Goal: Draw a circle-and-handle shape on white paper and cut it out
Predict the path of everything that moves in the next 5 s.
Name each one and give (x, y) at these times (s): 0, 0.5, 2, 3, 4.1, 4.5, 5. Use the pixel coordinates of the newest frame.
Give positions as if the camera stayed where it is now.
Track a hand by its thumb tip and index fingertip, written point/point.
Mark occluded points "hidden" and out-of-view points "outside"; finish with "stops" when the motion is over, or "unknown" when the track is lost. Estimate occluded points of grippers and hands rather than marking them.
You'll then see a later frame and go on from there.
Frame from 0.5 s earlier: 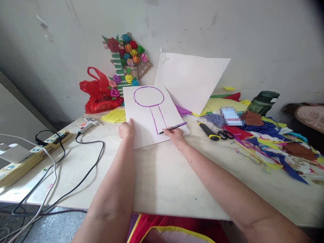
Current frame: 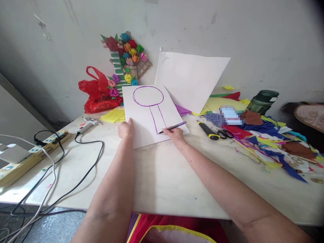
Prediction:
white sheet with purple circle-and-handle drawing: (152, 113) (152, 113) (152, 113) (149, 100) (153, 108) stops
purple and black marker pen: (172, 128) (175, 127) (181, 126) (184, 125) (174, 127) stops
left hand: (131, 120)/(130, 125) (131, 120)/(130, 125) (130, 120)/(130, 125) (125, 114)/(128, 122) (129, 115)/(130, 122) stops
right hand: (162, 129)/(163, 131) (166, 128)/(166, 131) (171, 126)/(171, 129) (174, 123)/(174, 127) (164, 127)/(165, 132) stops

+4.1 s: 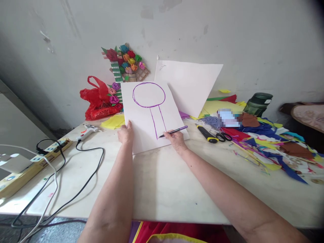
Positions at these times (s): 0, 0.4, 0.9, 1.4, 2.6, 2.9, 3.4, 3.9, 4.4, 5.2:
purple and black marker pen: (173, 132) (172, 132) (172, 132) (173, 132) (180, 130) stops
right hand: (164, 133)/(165, 136) (162, 133)/(163, 135) (162, 133)/(163, 135) (163, 132)/(164, 137) (171, 130)/(171, 134) stops

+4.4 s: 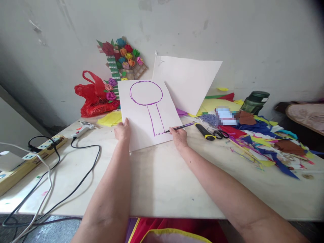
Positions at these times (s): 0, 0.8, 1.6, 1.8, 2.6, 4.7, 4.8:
white sheet with purple circle-and-handle drawing: (149, 111) (149, 112) (150, 112) (150, 112) (150, 112) (137, 94) (141, 98)
purple and black marker pen: (179, 128) (179, 128) (178, 128) (178, 128) (170, 131) (174, 127) (174, 127)
right hand: (170, 128)/(170, 130) (170, 128)/(169, 131) (169, 128)/(169, 131) (168, 128)/(168, 131) (161, 133)/(161, 133) (166, 127)/(165, 128) (168, 125)/(167, 126)

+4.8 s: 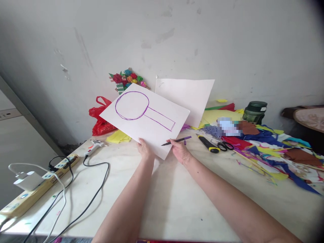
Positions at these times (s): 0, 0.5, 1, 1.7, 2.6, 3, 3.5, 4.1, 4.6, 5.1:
white sheet with purple circle-and-handle drawing: (146, 117) (140, 115) (142, 116) (139, 119) (141, 120) (141, 121) (138, 120) (138, 121) (139, 120) (143, 122)
purple and black marker pen: (177, 141) (182, 137) (188, 134) (184, 138) stops
left hand: (140, 138)/(143, 138) (115, 140)/(125, 133) (139, 141)/(137, 139) stops

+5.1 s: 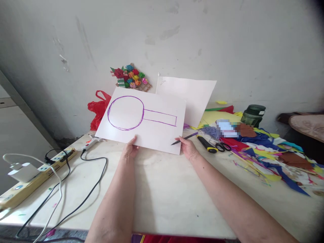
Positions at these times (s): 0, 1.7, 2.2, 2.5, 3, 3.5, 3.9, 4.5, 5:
white sheet with purple circle-and-handle drawing: (143, 119) (161, 138) (161, 140) (159, 141) (160, 143) stops
purple and black marker pen: (185, 138) (197, 136) (190, 136) (190, 136) (191, 136) (188, 138) (190, 137) (195, 136) (194, 133)
left hand: (137, 137)/(135, 136) (134, 135)/(136, 134) (131, 133)/(133, 141) (131, 134)/(130, 141) (131, 137)/(129, 143) (132, 139)/(129, 144) (135, 137)/(129, 137) (137, 139)/(130, 135) (144, 130)/(143, 131)
right hand: (180, 137)/(178, 139) (194, 133)/(194, 137) (185, 135)/(186, 138) unknown

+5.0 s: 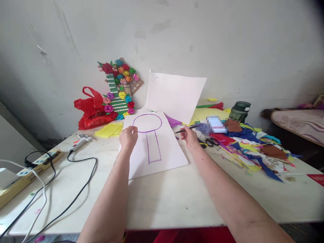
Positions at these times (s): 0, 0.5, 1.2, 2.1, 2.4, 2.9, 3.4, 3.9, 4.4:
purple and black marker pen: (185, 130) (174, 138) (152, 133) (160, 138) (162, 140) (165, 143) (166, 145) (165, 142) (166, 140)
left hand: (135, 129)/(135, 129) (167, 136)/(162, 144) (158, 136)/(157, 138) (163, 145)/(160, 147) (166, 148)/(162, 150) (167, 151)/(165, 153) (168, 152)/(166, 155) (167, 148)/(166, 151) (169, 144)/(167, 148)
right hand: (184, 125)/(182, 130) (171, 135)/(167, 131) (179, 137)/(177, 135) (175, 131)/(175, 129) (176, 129)/(176, 126) (178, 127)/(179, 129) unknown

